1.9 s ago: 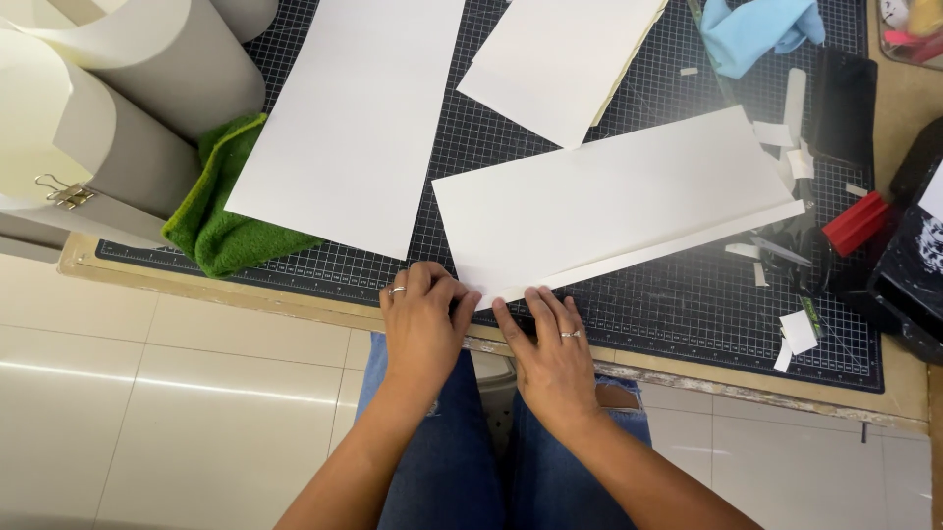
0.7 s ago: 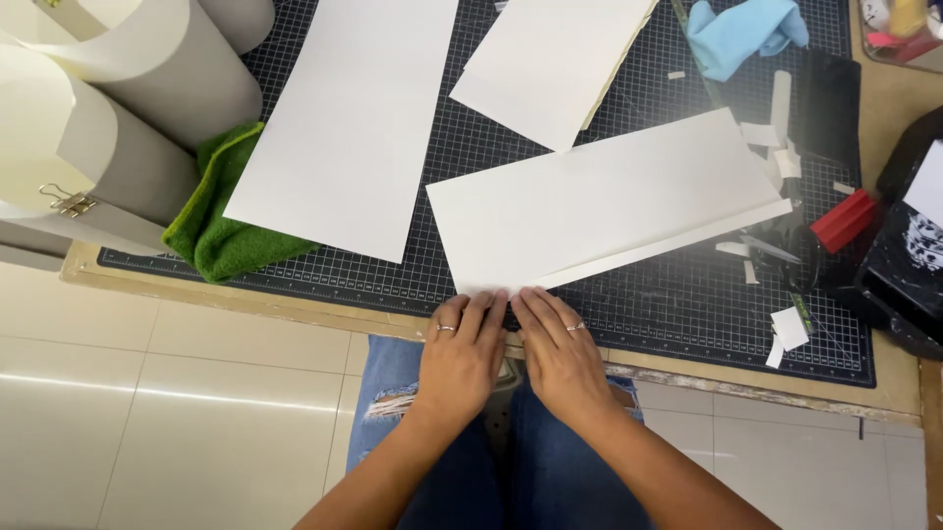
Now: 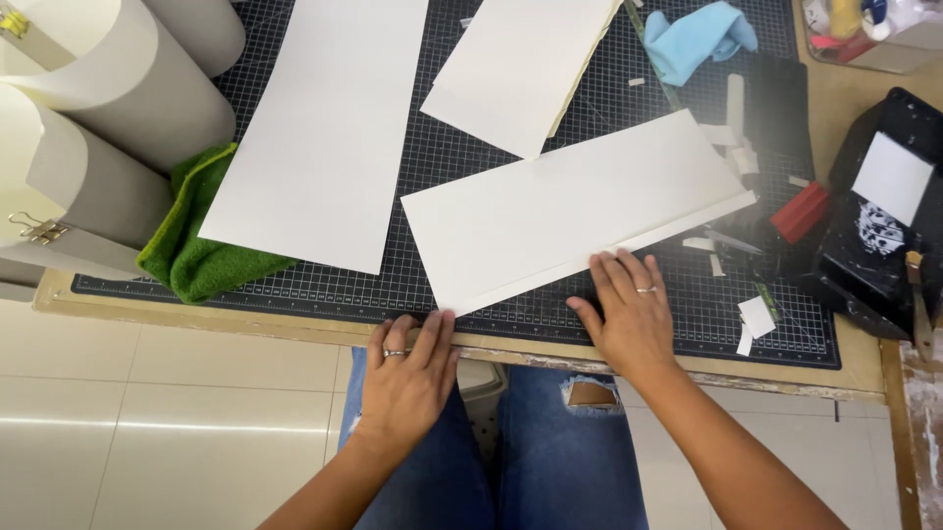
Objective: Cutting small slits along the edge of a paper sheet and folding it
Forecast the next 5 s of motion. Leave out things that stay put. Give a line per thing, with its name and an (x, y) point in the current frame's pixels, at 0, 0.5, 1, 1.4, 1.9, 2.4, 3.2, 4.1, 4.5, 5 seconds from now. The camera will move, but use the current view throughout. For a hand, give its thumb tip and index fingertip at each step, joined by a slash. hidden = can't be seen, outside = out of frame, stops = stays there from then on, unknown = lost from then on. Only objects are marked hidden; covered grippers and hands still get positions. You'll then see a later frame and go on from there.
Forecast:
long white paper sheet with folded edge: (575, 211) (572, 206) (549, 242) (546, 246) (553, 252) (550, 251) (551, 248) (547, 244) stops
left hand: (457, 350)/(450, 310) (507, 299)/(503, 282) (442, 289)/(442, 287) (534, 306)/(524, 296) (550, 350)/(548, 309) (544, 345)/(545, 307) (422, 330)/(405, 291) (556, 342)/(559, 309) (521, 331)/(520, 300) (398, 322)/(386, 289)
right hand: (570, 303)/(593, 257) (548, 316)/(562, 272) (608, 301)/(604, 292) (591, 319)/(578, 310) (560, 347)/(570, 312) (597, 358)/(626, 316) (682, 349)/(714, 324) (583, 344)/(587, 313) (595, 350)/(615, 316) (685, 349)/(714, 329)

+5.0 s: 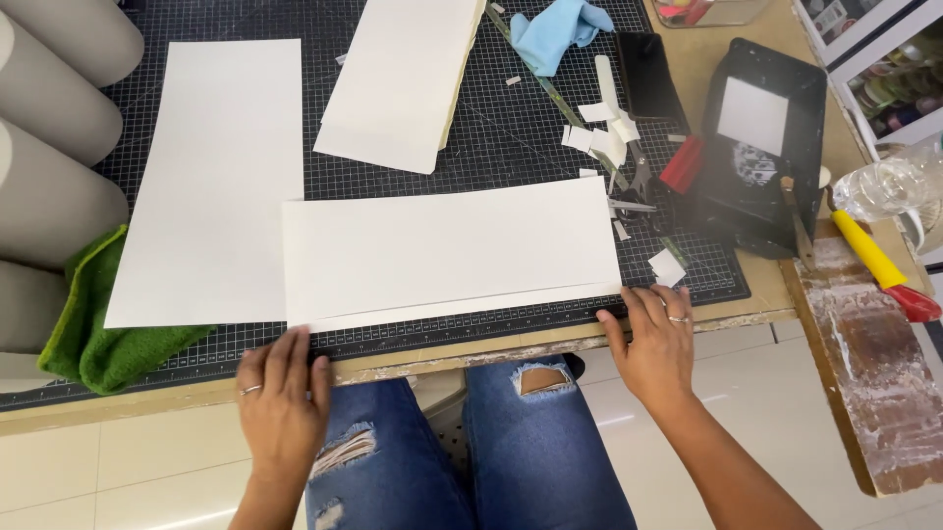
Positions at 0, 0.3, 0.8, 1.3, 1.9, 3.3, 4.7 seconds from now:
long white paper sheet with folded edge: (449, 253) (453, 255) (453, 267) (407, 299) (380, 317) (275, 339) (207, 386)
black-handled scissors: (617, 205) (617, 205) (617, 205) (617, 205) (564, 249) (584, 276) (538, 389)
left hand: (323, 357)/(304, 328) (302, 363)/(258, 342) (535, 371)/(546, 369) (530, 346)/(520, 333) (509, 362)/(481, 320) (509, 333)/(491, 305) (472, 335)/(452, 315)
right hand: (603, 314)/(624, 290) (603, 304)/(627, 267) (582, 335)/(569, 323) (631, 246)/(634, 228) (573, 289)/(568, 272) (548, 313)/(576, 280) (534, 427)/(530, 430)

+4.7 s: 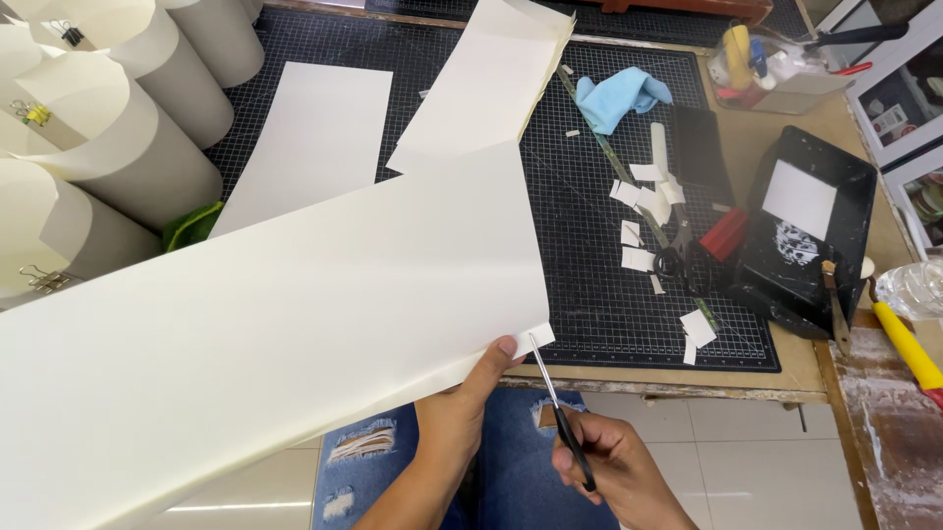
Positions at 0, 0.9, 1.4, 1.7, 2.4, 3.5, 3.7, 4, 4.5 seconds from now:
long white paper sheet with folded edge: (273, 346) (271, 347) (269, 369) (268, 374) (266, 374) (279, 352) (283, 354) (289, 357) (280, 337)
black-handled scissors: (558, 412) (544, 416) (537, 419) (538, 418) (535, 424) (531, 417) (530, 416) (532, 417) (537, 407)
left hand: (510, 344)/(494, 324) (484, 354)/(498, 354) (481, 357)/(481, 343) (482, 361)/(481, 347) (478, 357)/(476, 346) (468, 361)/(488, 360) (469, 361)/(486, 356) (470, 360)/(484, 356) (462, 362)/(472, 354)
right hand: (549, 448)/(544, 451) (531, 456)/(546, 471) (527, 461)/(541, 478) (526, 458)/(543, 480) (521, 473)/(542, 484) (520, 458)/(534, 477) (521, 460)/(534, 476) (526, 465)/(535, 478) (526, 440)/(538, 461)

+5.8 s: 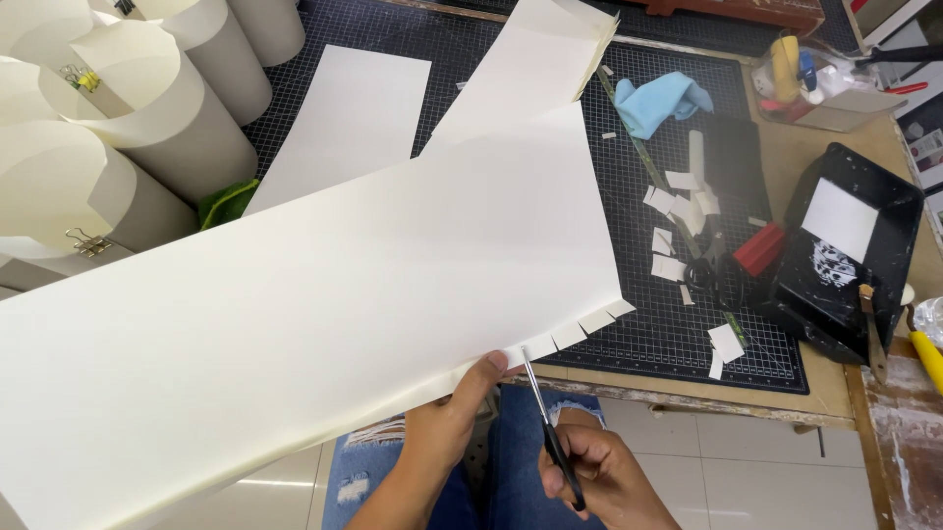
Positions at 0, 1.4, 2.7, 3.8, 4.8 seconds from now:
long white paper sheet with folded edge: (324, 309) (351, 337) (347, 311) stops
left hand: (498, 358)/(492, 340) (492, 359)/(508, 368) (492, 354)/(496, 352) (493, 357)/(501, 358) (491, 357)/(497, 350)

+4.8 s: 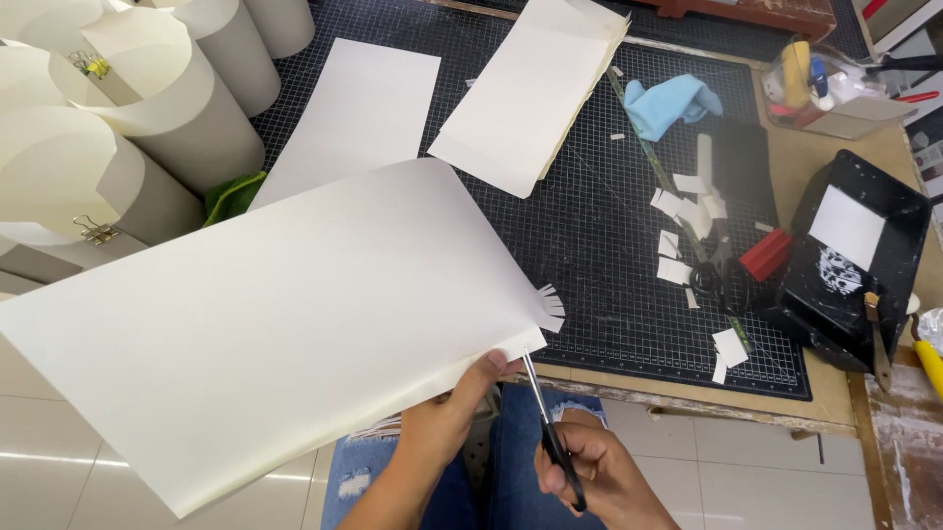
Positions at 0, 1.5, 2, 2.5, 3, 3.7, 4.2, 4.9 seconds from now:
long white paper sheet with folded edge: (361, 302) (378, 308) (379, 304) (379, 294) (399, 282) (406, 287) (413, 282) (420, 285)
left hand: (499, 355)/(504, 349) (491, 362)/(483, 340) (493, 362)/(486, 347) (496, 359)/(483, 337) (489, 360)/(497, 357) (492, 361)/(489, 350) (493, 354)/(483, 336) (489, 362)/(491, 356)

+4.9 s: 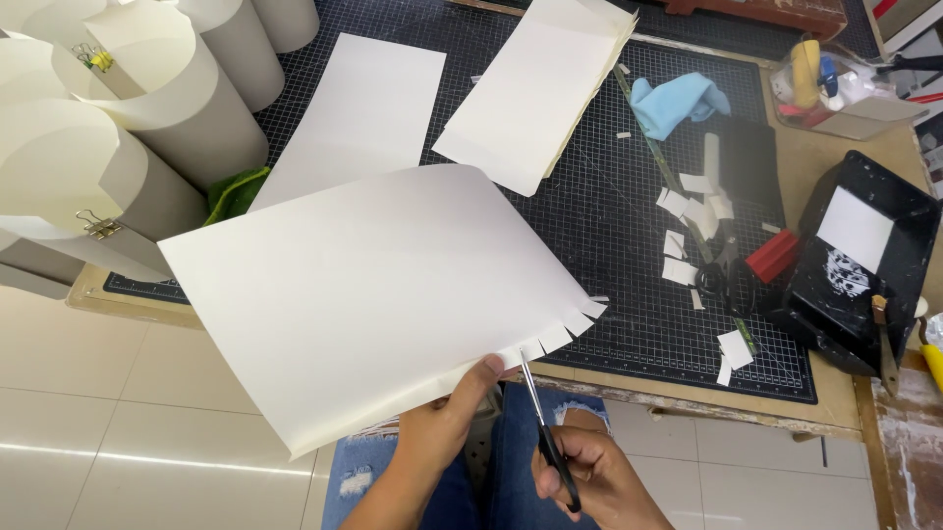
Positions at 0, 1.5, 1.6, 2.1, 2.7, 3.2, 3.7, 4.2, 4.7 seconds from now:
long white paper sheet with folded edge: (424, 283) (440, 275) (441, 275) (445, 273) (456, 270) (460, 268) (465, 267) (471, 263) (474, 261)
left hand: (493, 361)/(496, 355) (498, 363)/(494, 351) (496, 364)/(493, 353) (498, 360)/(495, 350) (493, 361)/(486, 347) (495, 364)/(486, 348) (500, 360)/(492, 349) (493, 363)/(484, 343) (495, 362)/(483, 340)

